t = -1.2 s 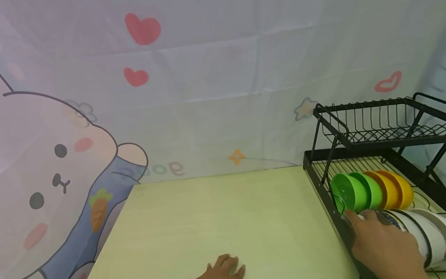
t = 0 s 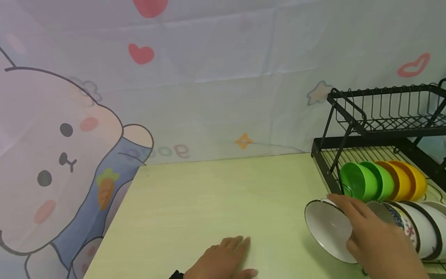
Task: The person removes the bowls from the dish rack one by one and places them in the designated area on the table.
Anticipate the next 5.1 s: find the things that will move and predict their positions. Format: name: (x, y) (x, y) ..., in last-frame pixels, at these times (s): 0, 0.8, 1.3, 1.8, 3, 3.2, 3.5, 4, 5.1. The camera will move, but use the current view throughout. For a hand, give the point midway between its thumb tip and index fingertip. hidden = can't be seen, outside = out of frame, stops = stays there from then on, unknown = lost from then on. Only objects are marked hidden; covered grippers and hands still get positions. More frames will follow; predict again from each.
small white bowl with thin dark rim: (332, 230) (285, 248) (277, 247) (269, 251) (229, 216) (223, 212) (214, 205) (203, 201) (201, 200)
left hand: (256, 246) (261, 230) (263, 231) (253, 226) (221, 203) (216, 201) (208, 199) (199, 197) (197, 195)
right hand: (334, 211) (294, 218) (286, 220) (279, 226) (273, 222) stops

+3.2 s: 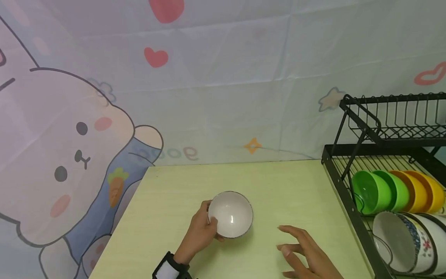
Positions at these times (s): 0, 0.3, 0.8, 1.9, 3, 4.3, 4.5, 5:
small white bowl with thin dark rim: (230, 215) (222, 208) (210, 203) stops
left hand: (223, 203) (215, 201) (206, 199) (205, 197) (220, 198) (266, 258) (269, 266) (270, 273)
right hand: (280, 228) (279, 229) (279, 230) (282, 229) (283, 229) (295, 219) (299, 218) (325, 208)

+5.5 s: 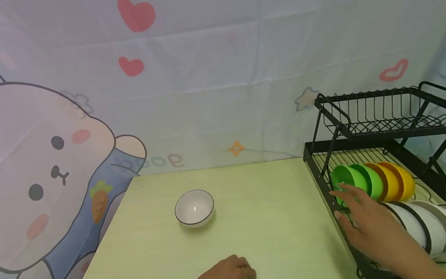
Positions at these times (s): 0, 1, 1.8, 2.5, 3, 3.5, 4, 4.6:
white bowl with blue and red floral pattern: (383, 227) (383, 227) (380, 230) (377, 232) (377, 230) (375, 223) (361, 211) (352, 210)
right hand: (328, 199) (360, 205) unknown

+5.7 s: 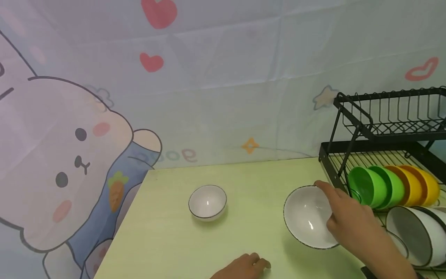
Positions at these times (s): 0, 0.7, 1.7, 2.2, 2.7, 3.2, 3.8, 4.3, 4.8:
white bowl with blue and red floral pattern: (313, 217) (300, 223) (292, 224) (282, 231) (273, 233) (262, 228) (237, 210) (217, 197) (205, 195)
left hand: (273, 269) (273, 270) (270, 236) (280, 236) (264, 211) (249, 203) (227, 193) (211, 184) (200, 183)
right hand: (321, 197) (308, 198) (303, 202) (291, 207) (283, 209) (271, 207) stops

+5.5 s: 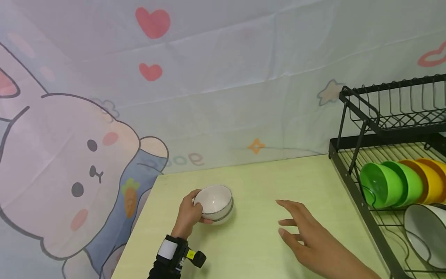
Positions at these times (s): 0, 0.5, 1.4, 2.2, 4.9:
left hand: (209, 192) (209, 193) (209, 192) (208, 192) (232, 190)

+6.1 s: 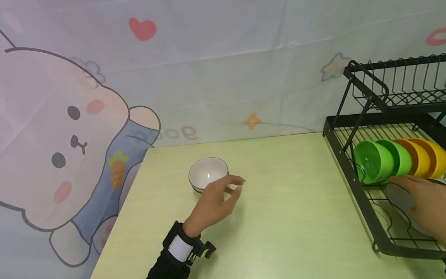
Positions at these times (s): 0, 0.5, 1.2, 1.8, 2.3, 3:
white bowl with black rim band: (413, 207) (407, 200) (400, 202) (395, 198) (382, 194) (350, 196)
right hand: (400, 188) (395, 188) (395, 186) (393, 179) (382, 178) (355, 177)

